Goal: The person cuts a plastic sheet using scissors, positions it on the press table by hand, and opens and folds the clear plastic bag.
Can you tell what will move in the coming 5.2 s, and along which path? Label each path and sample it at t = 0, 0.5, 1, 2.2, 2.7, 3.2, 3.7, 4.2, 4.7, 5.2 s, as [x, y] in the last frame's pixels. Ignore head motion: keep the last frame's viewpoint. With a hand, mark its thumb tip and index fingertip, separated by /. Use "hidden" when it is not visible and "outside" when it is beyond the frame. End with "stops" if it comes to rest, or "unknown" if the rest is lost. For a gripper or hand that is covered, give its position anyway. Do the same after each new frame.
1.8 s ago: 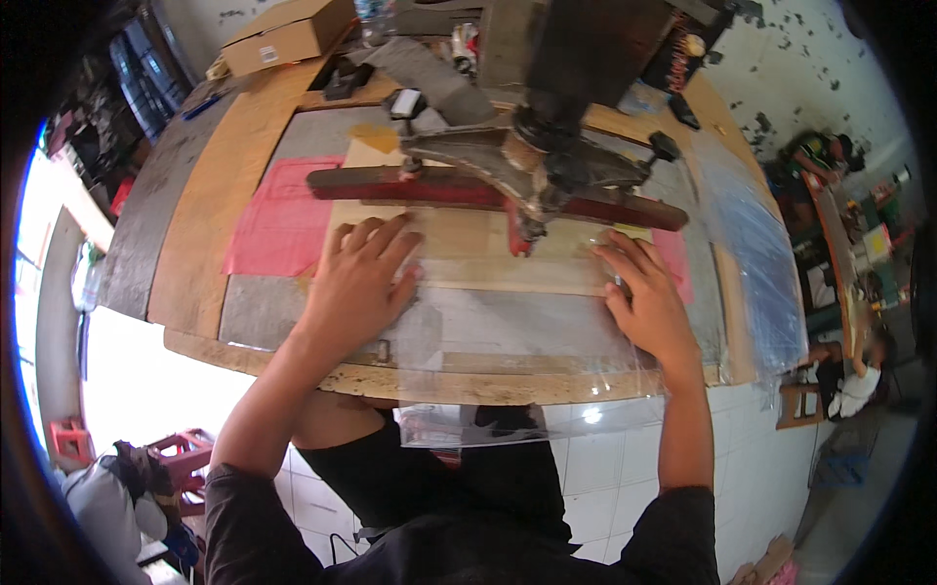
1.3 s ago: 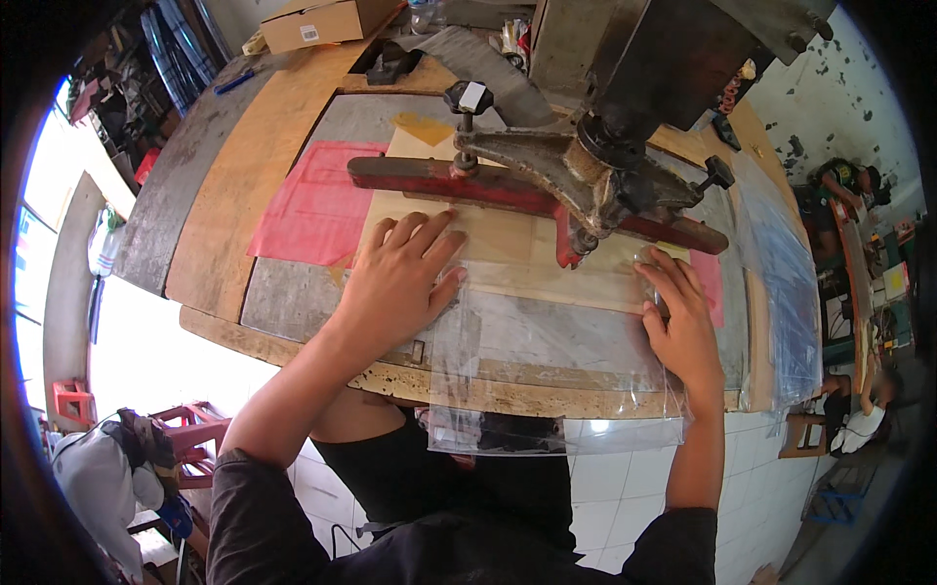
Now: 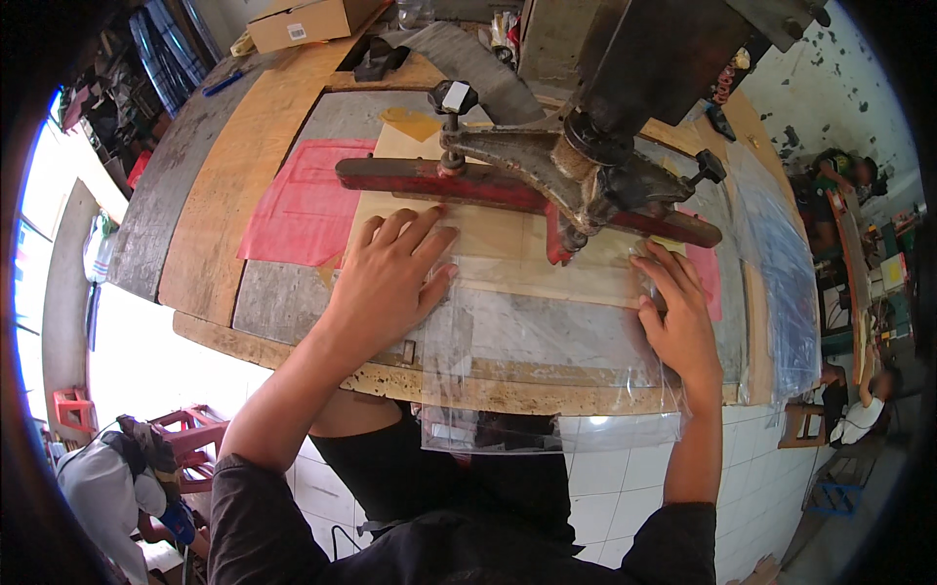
clear plastic bag: [548, 336] [554, 335] [560, 331] [561, 354] stops
left hand: [444, 271]/[449, 232] [444, 269]/[448, 233] [440, 276]/[445, 239] [389, 316]/[384, 318] [383, 318]/[376, 329] stops
right hand: [650, 301]/[643, 263] [645, 301]/[640, 264] [646, 306]/[643, 275] [700, 331]/[693, 343] [703, 335]/[695, 361] stops

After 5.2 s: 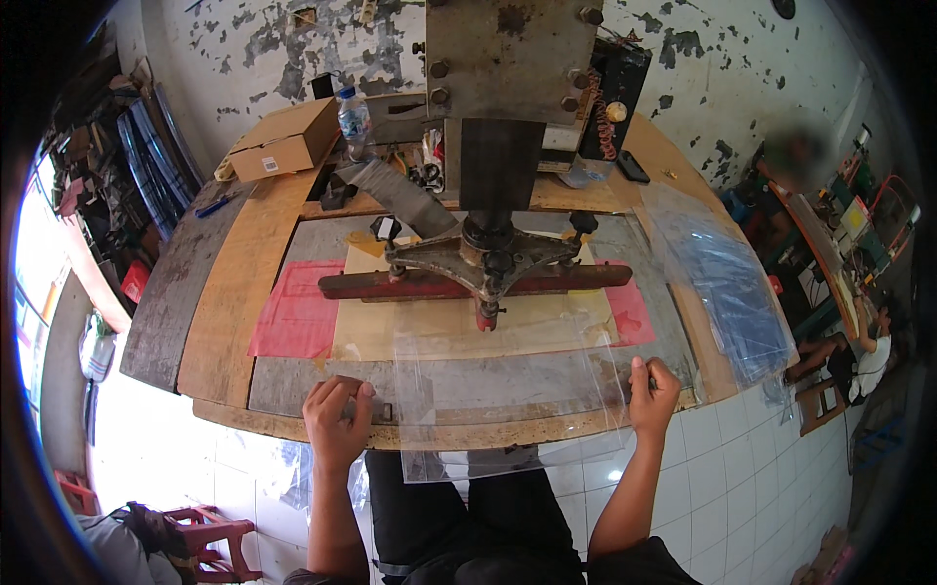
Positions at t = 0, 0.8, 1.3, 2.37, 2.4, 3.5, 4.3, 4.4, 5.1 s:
clear plastic bag: [511, 396] [511, 396] [511, 396] [511, 399] [512, 397] [527, 419] [535, 191] [526, 181] [487, 248]
left hand: [363, 387]/[362, 395] [356, 386]/[357, 395] [354, 386]/[356, 395] [368, 375]/[361, 386] [367, 375]/[361, 386] [417, 394]/[391, 349] [286, 91]/[294, 74] [258, 77]/[275, 71] [349, 185]/[330, 173]
right hand: [635, 359]/[644, 383] [632, 359]/[642, 384] [632, 358]/[641, 383] [628, 345]/[633, 364] [626, 345]/[631, 361] [648, 357]/[653, 355] [780, 168]/[755, 145] [776, 156]/[756, 138] [734, 173]/[727, 173]

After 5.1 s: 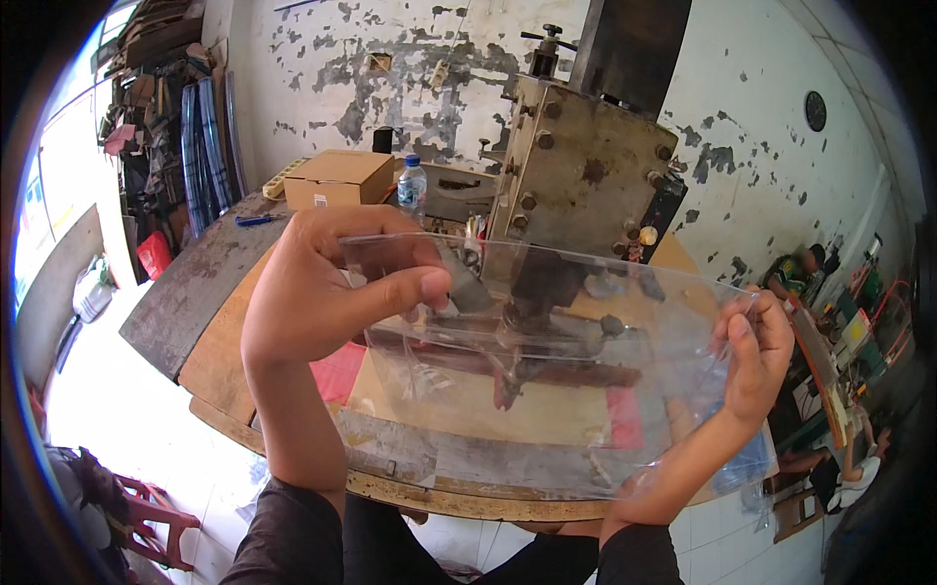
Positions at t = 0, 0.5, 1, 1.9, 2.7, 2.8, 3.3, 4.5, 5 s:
clear plastic bag: [542, 363] [535, 365] [536, 358] [530, 360] [548, 378] [552, 377] [545, 384] [541, 362] [557, 340]
left hand: [441, 285]/[421, 265] [432, 296]/[423, 273] [456, 469]/[457, 401] [476, 485]/[456, 439] [481, 297]/[496, 274] [479, 288]/[494, 273] [504, 300]/[512, 293] [456, 220]/[448, 236] [463, 272]/[461, 251]
right hand: [737, 319]/[732, 315] [724, 317]/[723, 312] [720, 309]/[720, 301] [716, 312]/[714, 307] [686, 329]/[699, 320] [689, 328]/[699, 318] [649, 323]/[668, 288] [683, 298]/[690, 309] [701, 284]/[696, 293]

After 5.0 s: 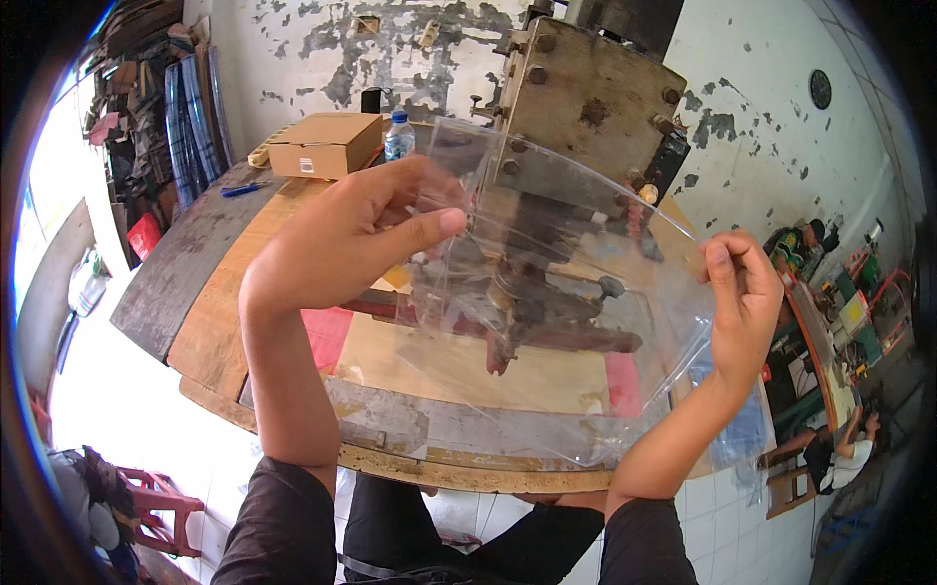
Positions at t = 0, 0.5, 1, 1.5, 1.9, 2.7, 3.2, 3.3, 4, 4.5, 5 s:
clear plastic bag: [553, 300] [523, 265] [530, 281] [524, 293] [542, 347] [533, 366] [525, 359] [524, 357] [517, 353] [515, 331] [654, 309]
left hand: [447, 224]/[446, 203] [341, 136]/[356, 116] [280, 172]/[314, 157] [324, 185]/[338, 187] [475, 308]/[428, 136] [548, 314]/[524, 284] [535, 302]/[508, 275] [533, 298]/[509, 270] [534, 307]/[526, 275] [507, 224]/[487, 196] [451, 116]/[478, 119]
right hand: [710, 243]/[703, 254] [663, 338]/[676, 245] [716, 292]/[700, 242] [704, 278]/[701, 265] [646, 323]/[681, 272] [579, 339]/[633, 265] [584, 321]/[628, 271] [583, 322]/[626, 270] [583, 310]/[604, 264] [663, 361]/[690, 260] [522, 497]/[522, 472]

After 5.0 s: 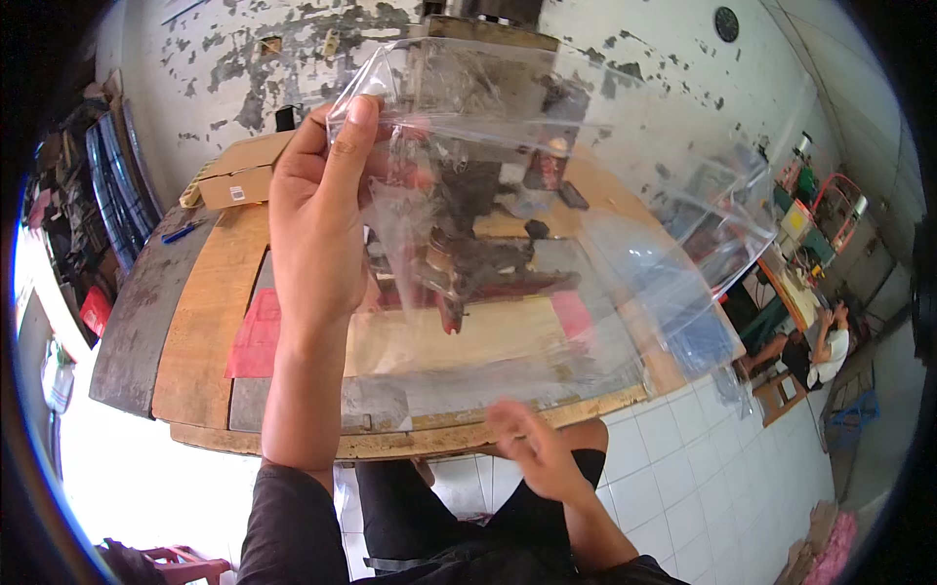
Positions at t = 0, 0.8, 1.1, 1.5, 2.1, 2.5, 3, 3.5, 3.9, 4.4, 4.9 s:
clear plastic bag: [549, 219] [597, 265] [604, 296] [642, 389] [638, 415] [609, 403] [609, 404] [577, 397] [515, 319] [497, 284] [454, 264]
left hand: [354, 112]/[375, 110] [397, 141]/[401, 142] [446, 156]/[452, 159] [568, 282]/[583, 252] [580, 327]/[595, 320] [574, 352]/[590, 329] [586, 361]/[589, 317] [560, 297]/[561, 288] [443, 168]/[456, 172] [372, 138]/[392, 144] [290, 171]/[293, 159]
right hand: [507, 440]/[499, 417] [606, 434]/[600, 429] [624, 452]/[612, 407] [655, 403]/[630, 307] [677, 401]/[656, 314] [682, 374]/[658, 315] [669, 373]/[642, 318] [599, 430]/[557, 420] [529, 542]/[516, 538] [625, 274]/[653, 195] [593, 209]/[597, 166]

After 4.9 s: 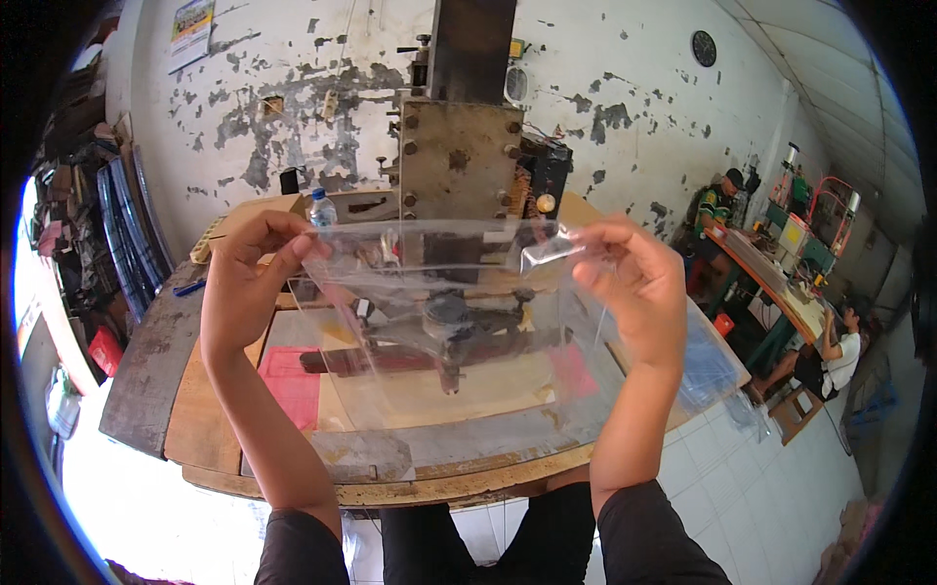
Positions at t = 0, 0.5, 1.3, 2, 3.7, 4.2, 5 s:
clear plastic bag: [451, 329] [419, 316] [425, 326] [429, 322] [465, 310] [451, 317] [470, 333]
left hand: [303, 243]/[305, 232] [474, 354]/[459, 271] [471, 324]/[460, 267] [451, 287]/[443, 261] [362, 292]/[353, 268] [379, 233]/[384, 228] [490, 294]/[468, 269]
right hand: [571, 274]/[575, 232] [468, 339]/[489, 266] [485, 325]/[483, 297] [480, 329]/[497, 249] [596, 208]/[588, 208] [576, 223]/[574, 201] [496, 289]/[506, 268]

